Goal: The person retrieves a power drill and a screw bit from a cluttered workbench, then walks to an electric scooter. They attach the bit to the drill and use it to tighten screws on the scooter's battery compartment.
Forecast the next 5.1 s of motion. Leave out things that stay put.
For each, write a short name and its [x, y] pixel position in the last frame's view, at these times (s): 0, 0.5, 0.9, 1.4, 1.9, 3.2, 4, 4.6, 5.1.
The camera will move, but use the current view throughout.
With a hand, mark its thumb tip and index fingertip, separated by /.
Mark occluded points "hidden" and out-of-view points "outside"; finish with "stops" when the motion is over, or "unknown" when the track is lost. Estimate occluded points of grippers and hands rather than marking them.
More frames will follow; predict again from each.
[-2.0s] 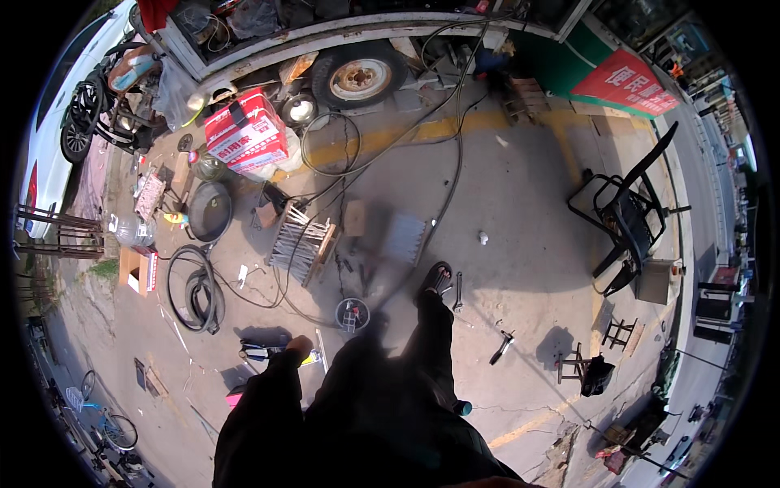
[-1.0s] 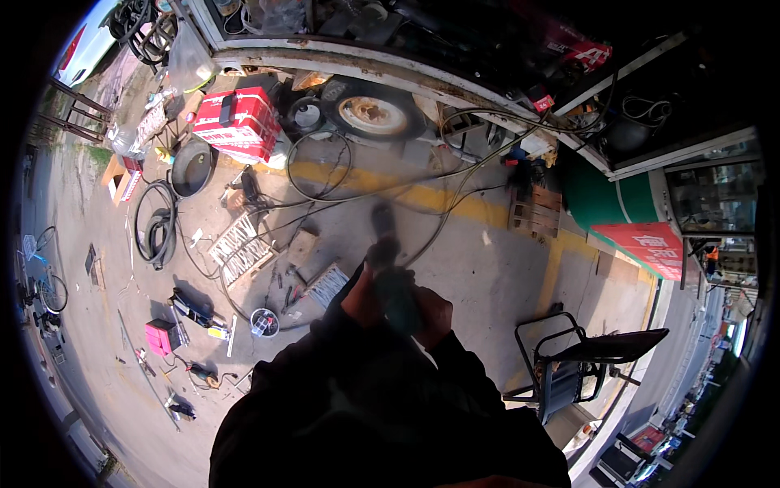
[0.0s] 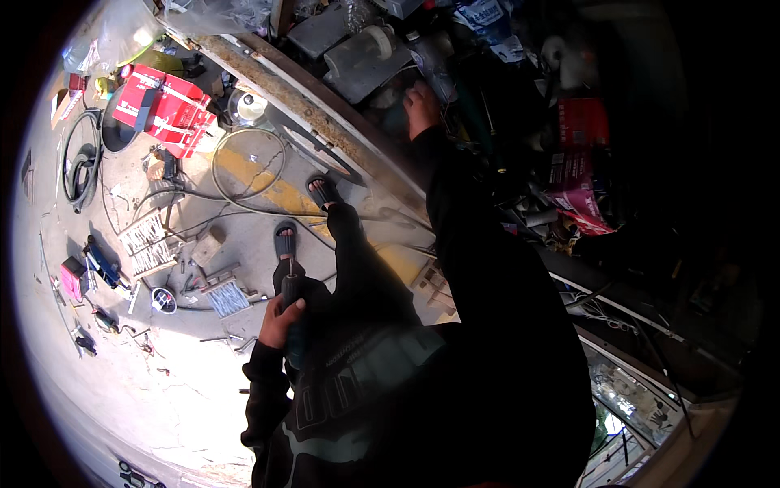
teal cordless drill: [294, 311] [318, 293] [315, 281] [319, 239] [332, 230] [318, 211] [377, 131] [381, 153] [381, 153]
white cable with red terminal: hidden [403, 87] [422, 96] [463, 83] [517, 79] [442, 109] [428, 108] stops
left hand: [301, 300]/[304, 302] [330, 285]/[331, 294] [328, 273]/[331, 278] [333, 229]/[336, 236] [346, 214]/[345, 219] [342, 195]/[343, 213] [426, 146]/[419, 139] [432, 3]/outside outside
right hand: [414, 94]/[415, 86] [416, 71]/[412, 70] [426, 80]/[419, 74] [460, 96]/[458, 78] [538, 61]/[531, 56] [454, 95]/[454, 90] [468, 98]/[474, 98] [462, 102]/[462, 109] [467, 98]/[462, 110]

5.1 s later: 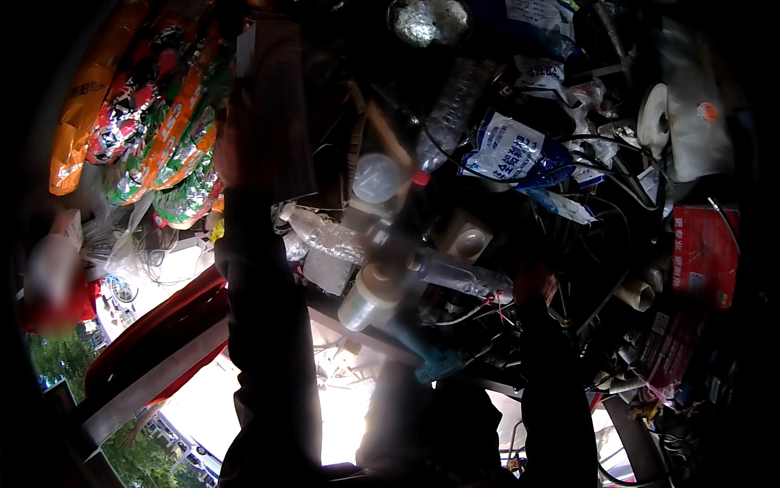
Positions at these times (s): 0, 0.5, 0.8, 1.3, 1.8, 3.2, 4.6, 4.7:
clear plastic bottle with red cap: [451, 115] [471, 84] [468, 94] [348, 30] [323, 44] stops
blue and white plastic pouch: [540, 22] [540, 22] [540, 22] [540, 22] [543, 17] outside outside outside
left hand: [283, 111]/[240, 80] [481, 103]/[456, 69] [464, 84]/[430, 51] [349, 45]/[351, 9] [543, 51]/[510, 43] [493, 48]/[528, 36] [517, 97]/[507, 94] [503, 74]/[504, 75]

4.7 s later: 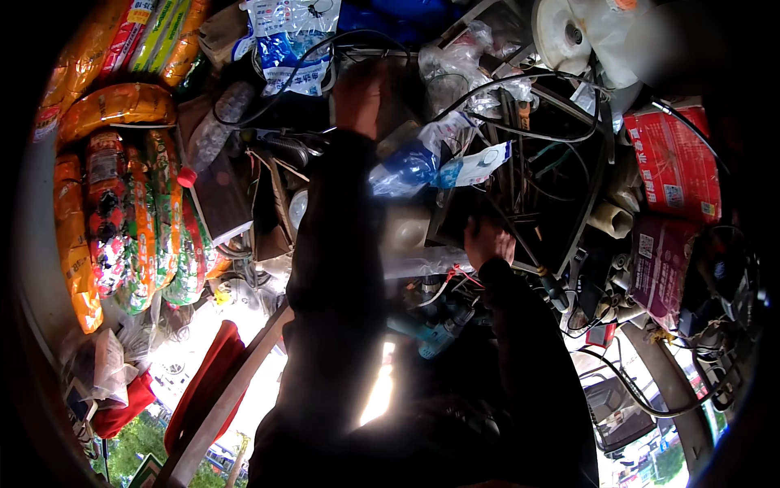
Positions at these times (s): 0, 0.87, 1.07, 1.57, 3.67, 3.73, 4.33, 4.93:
teal cordless drill: [435, 335] [435, 335] [435, 335] [435, 335] [446, 471] [449, 474] [435, 476] [378, 475]
short black cable with red terminal: hidden [363, 234] [371, 292] [399, 384] hidden hidden [412, 471] [368, 473]
left hand: [380, 66]/[384, 64] [326, 290]/[324, 259] [344, 339]/[344, 309] [390, 400]/[393, 387] [437, 469]/[433, 460] [438, 474]/[431, 466] [421, 482]/[416, 474] [363, 476]/[364, 471]
right hand: [473, 223]/[483, 215] [478, 207]/[489, 207] [481, 196]/[495, 190] [442, 279]/[446, 262] [430, 487]/outside outside [392, 447]/[387, 444] [384, 414]/[385, 408]

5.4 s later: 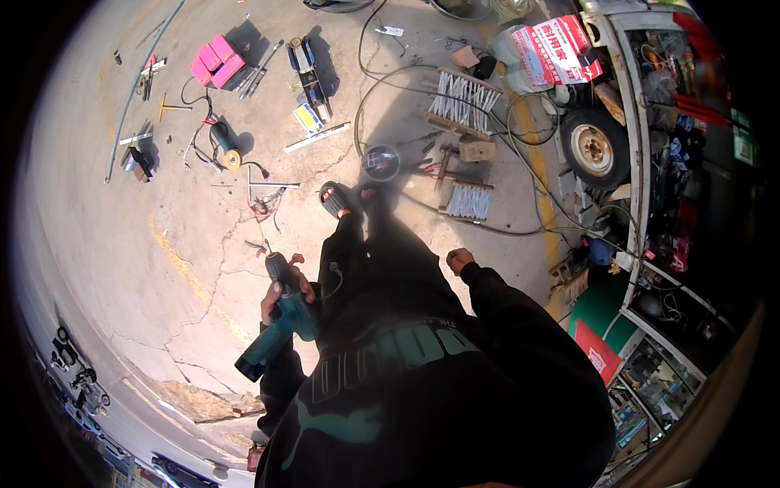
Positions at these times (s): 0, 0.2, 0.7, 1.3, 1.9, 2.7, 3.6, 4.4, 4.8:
teal cordless drill: [289, 314] [297, 288] [355, 251] [397, 241] stops
short black cable with red terminal: [338, 281] [345, 264] [382, 233] [403, 221] stops
left hand: [276, 285]/[301, 263] [297, 262]/[316, 252] [363, 230]/[368, 231] [397, 233]/[398, 227] stops
right hand: [456, 258]/[452, 264] [448, 246]/[443, 249] [398, 201]/[401, 197] [382, 174]/[376, 165] [375, 169]/[371, 162] [380, 169]/[378, 161] [385, 162]/[386, 157] [393, 178]/[391, 175] [396, 176]/[393, 169]

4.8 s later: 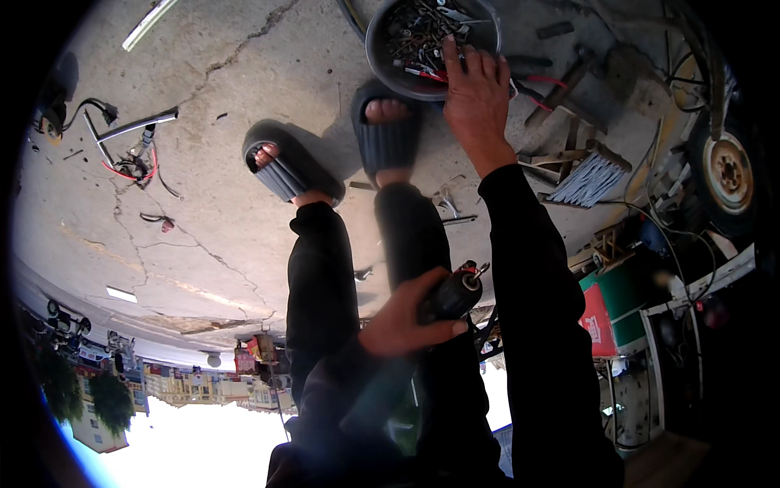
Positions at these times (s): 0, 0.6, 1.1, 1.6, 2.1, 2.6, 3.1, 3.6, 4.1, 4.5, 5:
teal cordless drill: [447, 300] [444, 299] [441, 297] [436, 294] [435, 294] [422, 278] [419, 273] stops
short black cable with red terminal: [468, 268] hidden hidden [469, 273] [470, 274] [463, 259] [459, 252] [460, 251] [444, 241] stops
metal bowl of screws: [433, 41] [433, 41] [421, 21] [424, 14] [415, 13] [417, 14] [417, 14] [417, 14] [417, 14] [413, 15] [421, 14]
sheet of black tire patches: hidden [449, 68] [403, 25] stops
left hand: [462, 331]/[460, 289] [460, 329]/[457, 293] [455, 328]/[454, 293] [451, 322]/[450, 286] [451, 321]/[455, 283] [440, 296]/[442, 271] [437, 293]/[441, 255] [437, 291]/[439, 256] [434, 288]/[438, 266] stops
right hand: [456, 78]/[451, 56] [481, 52]/[498, 42] [448, 51]/[447, 45] [433, 37]/[432, 34] [443, 50]/[444, 51] [460, 43]/[463, 36] outside [434, 2]/[437, 4] [530, 66]/[496, 79] [419, 51]/[426, 72] [434, 57]/[449, 51]

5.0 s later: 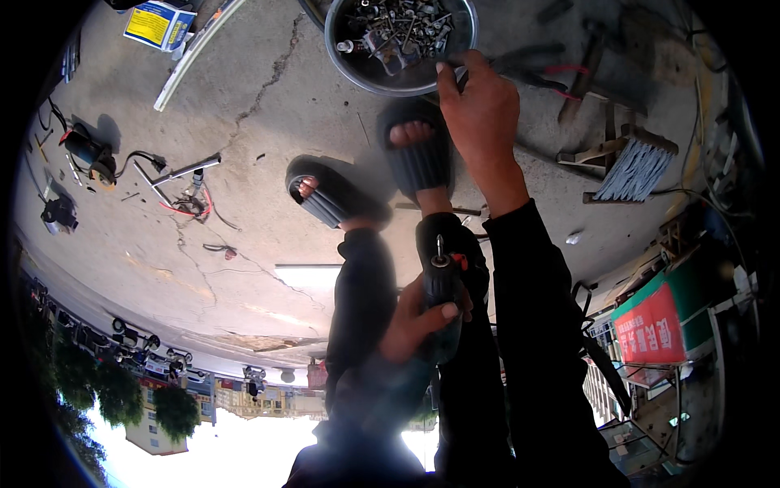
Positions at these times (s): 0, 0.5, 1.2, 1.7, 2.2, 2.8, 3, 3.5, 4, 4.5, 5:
teal cordless drill: [440, 293] [432, 289] [403, 302] [297, 415] [392, 463] [274, 453] [223, 473] [134, 446] [92, 410] [62, 389] hidden
short black cable with red terminal: [463, 262] [454, 258] [434, 267] hidden hidden hidden hidden [117, 435] [83, 402] [51, 377] hidden
left hand: [453, 312]/[461, 282] [446, 310]/[457, 279] [425, 328]/[434, 279] [317, 446]/[320, 408] [368, 460]/[387, 452] [255, 447]/[252, 439] [211, 467]/[201, 456] [129, 443]/[121, 437] [82, 406]/[78, 400] [52, 379]/[50, 376] unknown
right hand: [428, 73]/[443, 62] [417, 40]/[417, 28] [412, 38]/[423, 30] outside unknown

